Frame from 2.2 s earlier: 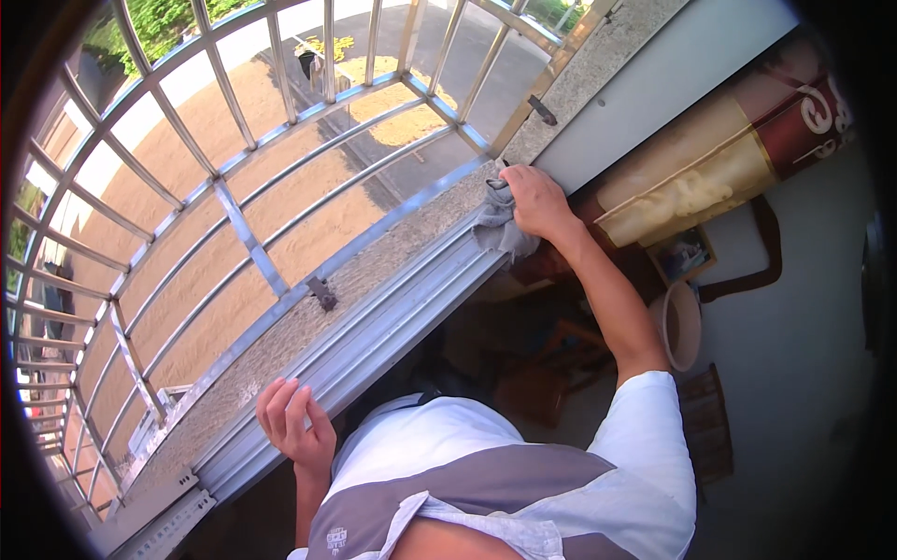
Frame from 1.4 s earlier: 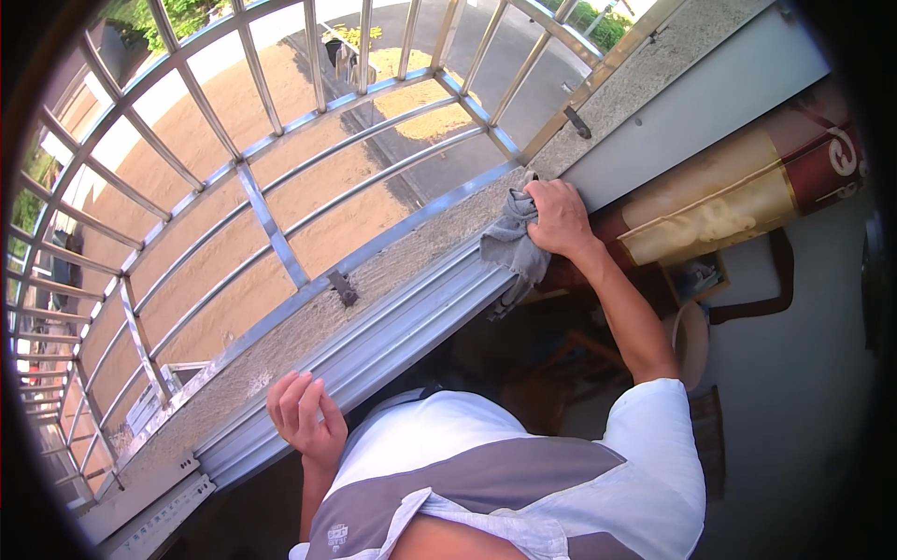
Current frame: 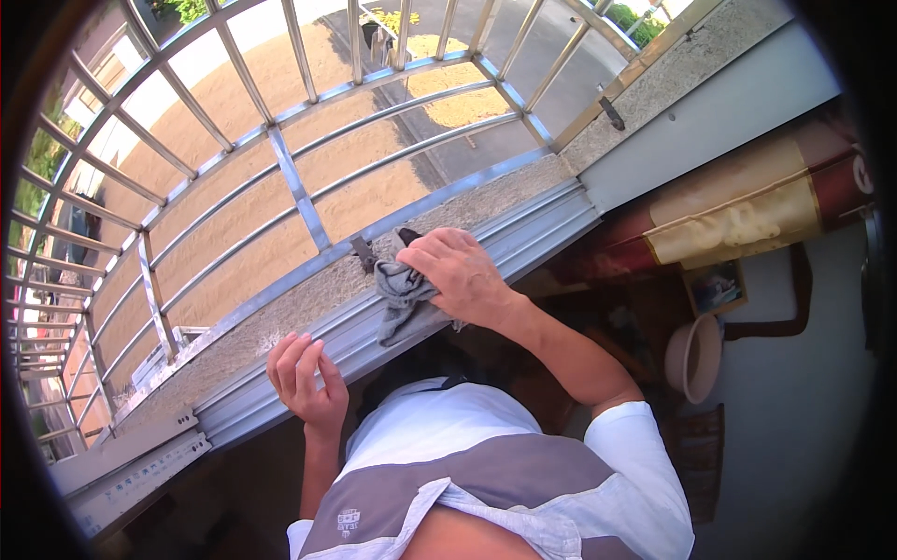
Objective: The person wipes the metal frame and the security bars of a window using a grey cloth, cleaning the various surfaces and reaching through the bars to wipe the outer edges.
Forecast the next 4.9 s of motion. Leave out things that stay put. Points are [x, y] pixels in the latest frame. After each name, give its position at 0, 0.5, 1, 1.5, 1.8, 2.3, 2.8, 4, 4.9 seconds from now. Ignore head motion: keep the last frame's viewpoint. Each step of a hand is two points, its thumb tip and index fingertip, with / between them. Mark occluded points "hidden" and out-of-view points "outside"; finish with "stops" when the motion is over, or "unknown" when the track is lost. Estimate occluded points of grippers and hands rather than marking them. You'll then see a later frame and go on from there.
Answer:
grey cloth with dark stripe: [404, 290] [517, 225] [547, 220] [558, 212] [563, 203] [540, 204] [547, 198] [562, 188] [557, 183]
right hand: [429, 289]/[404, 259] [526, 234]/[538, 200] [582, 215]/[595, 178] [552, 243]/[561, 225] [543, 245]/[555, 231] [526, 250]/[528, 241] [546, 231]/[548, 226] [578, 208]/[584, 210] [590, 211]/[588, 210]

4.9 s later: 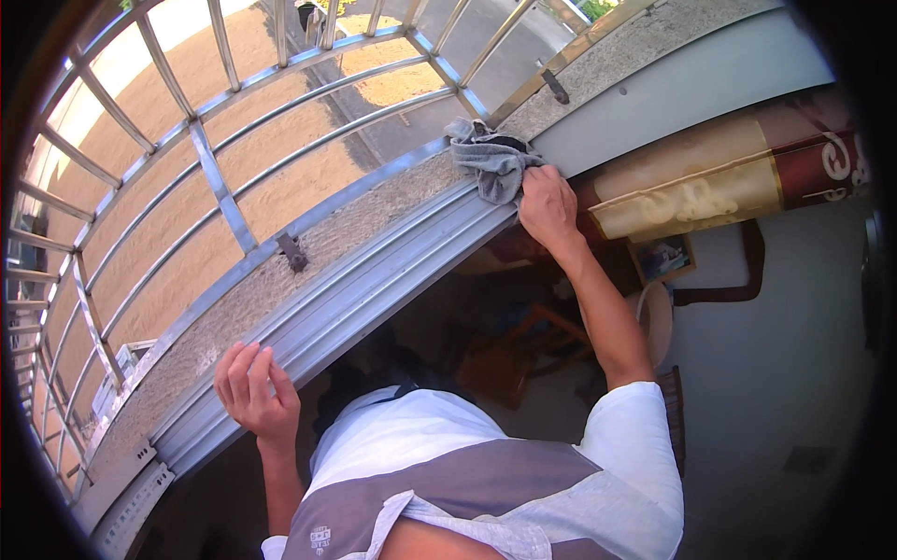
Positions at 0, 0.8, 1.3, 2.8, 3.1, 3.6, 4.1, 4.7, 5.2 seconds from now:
grey cloth with dark stripe: [492, 161] [488, 166] [388, 219] [362, 228] [339, 243] [369, 227] [332, 251] [334, 248] [462, 160]
left hand: [267, 360]/[265, 353] [266, 357]/[266, 349] [271, 360]/[270, 354] [210, 411]/[205, 403] [219, 405]/[216, 399] [212, 408]/[210, 399] stops
right hand: [528, 188]/[525, 187] [528, 190]/[519, 182] [338, 338]/[324, 329] [378, 296]/[364, 291] [313, 348]/[300, 340] [400, 262]/[413, 262] [305, 350]/[320, 333] [285, 383]/[292, 360] [504, 179]/[515, 185]

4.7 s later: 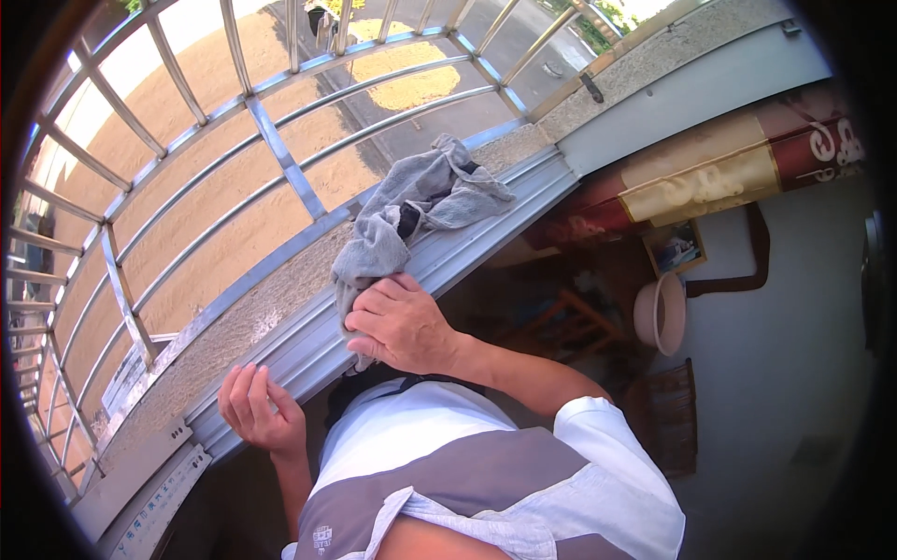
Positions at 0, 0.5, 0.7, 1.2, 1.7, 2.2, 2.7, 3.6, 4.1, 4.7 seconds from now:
grey cloth with dark stripe: [406, 217] [505, 150] [512, 153] [377, 246] [422, 219] [361, 255] [411, 219] [518, 150] [508, 161] [497, 164]
left hand: [264, 381]/[262, 370] [257, 379]/[254, 369] [262, 379]/[261, 367] [252, 391]/[246, 374] [259, 388]/[257, 371] [244, 400]/[231, 383] [265, 386]/[253, 373] [240, 387]/[228, 374] [229, 388]/[219, 375] [230, 383]/[221, 371]
right hand: [351, 350]/[358, 327] [543, 168]/[551, 174] [517, 191]/[527, 200] [297, 394]/[286, 386] [407, 277]/[410, 275] [270, 359]/[260, 347] [399, 262]/[394, 255] [539, 159]/[537, 154] [515, 175]/[515, 175] [418, 248]/[415, 252]

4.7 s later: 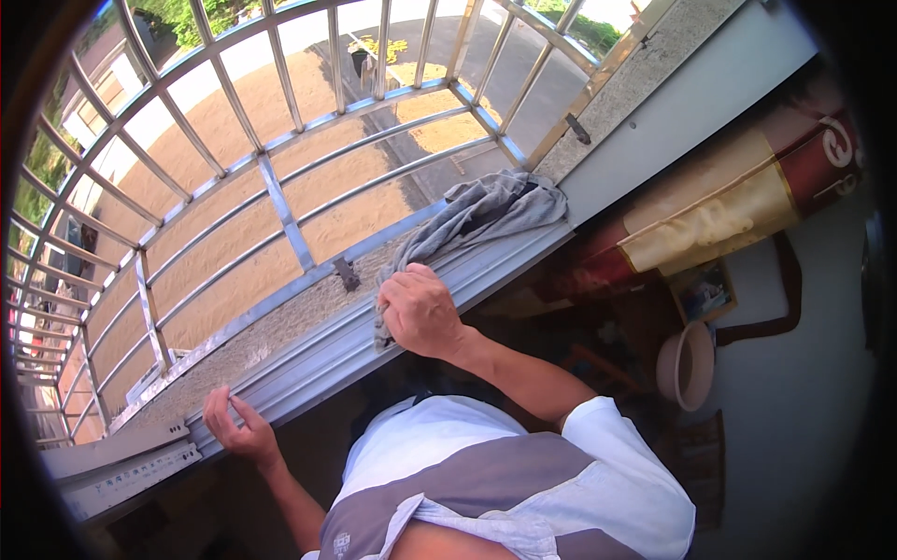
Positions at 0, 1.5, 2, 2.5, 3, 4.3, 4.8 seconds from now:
grey cloth with dark stripe: [472, 218] [323, 329] [223, 351] [233, 304] [269, 306] [201, 437] [211, 416]
left hand: [228, 399]/[222, 387] [300, 330]/[275, 298] [180, 341]/[180, 289] [212, 320]/[211, 279] [203, 381]/[216, 349] [209, 464]/[200, 447] [212, 422]/[207, 422]
right hand: [393, 301]/[390, 305] [362, 342]/[327, 340] [338, 392]/[302, 389] [270, 305]/[260, 283] [319, 253]/[308, 218] [366, 328]/[357, 325] [367, 327]/[360, 327]

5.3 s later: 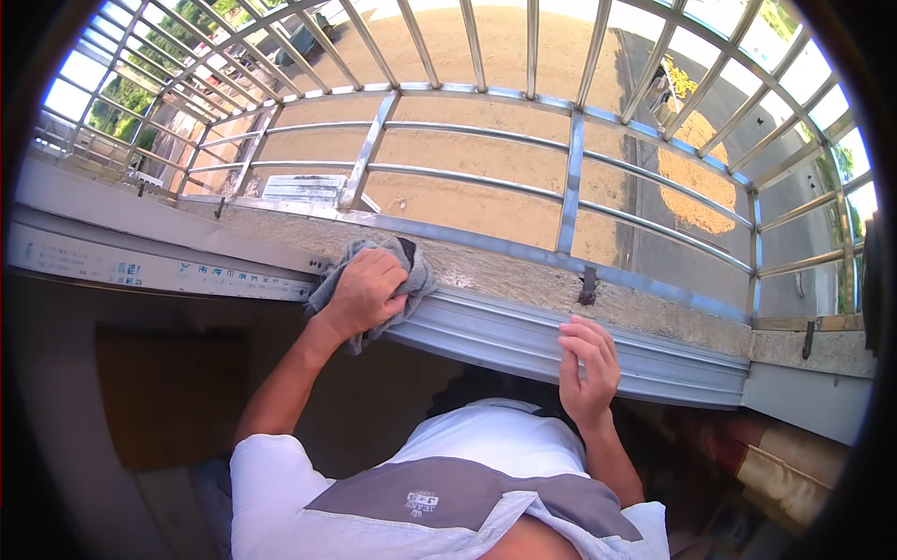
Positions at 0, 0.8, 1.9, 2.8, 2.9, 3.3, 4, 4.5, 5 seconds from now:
grey cloth with dark stripe: [376, 283] [371, 279] [683, 359] [691, 359] [692, 362] [676, 365] [661, 359] [700, 361] [600, 339]
left hand: [399, 296]/[400, 282] [395, 294]/[394, 285] [731, 360]/[729, 357] [725, 356]/[729, 350] [722, 356]/[728, 348] [680, 388]/[700, 367] [664, 391]/[683, 366] [712, 403]/[727, 377] [601, 389]/[620, 359]
right hand: [568, 346]/[565, 342] [618, 359]/[614, 361] [695, 468]/[698, 464] [685, 434]/[688, 430] [685, 430]/[689, 426] [690, 414]/[691, 411] [689, 405]/[689, 400] [691, 410]/[692, 409] [708, 392]/[707, 395]

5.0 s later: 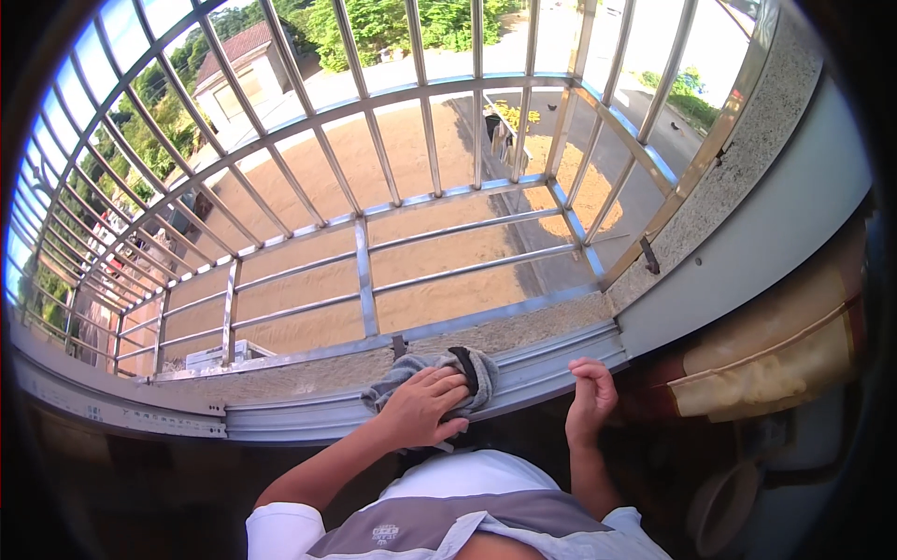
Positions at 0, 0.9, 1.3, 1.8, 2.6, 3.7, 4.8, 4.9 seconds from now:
grey cloth with dark stripe: [437, 385] [258, 417] [274, 413] [314, 406] [574, 351] [387, 391] [510, 364] [504, 367]
left hand: [464, 424]/[467, 392] [266, 405]/[256, 409] [283, 394]/[277, 402] [292, 385]/[321, 368] [315, 406]/[317, 400] stops
right hand: [580, 370]/[577, 374] [467, 371]/[455, 374] [464, 369]/[456, 373] [334, 465]/[345, 394] [572, 366]/[570, 357] [398, 429]/[390, 413] [531, 371]/[552, 365] [504, 381]/[531, 374]

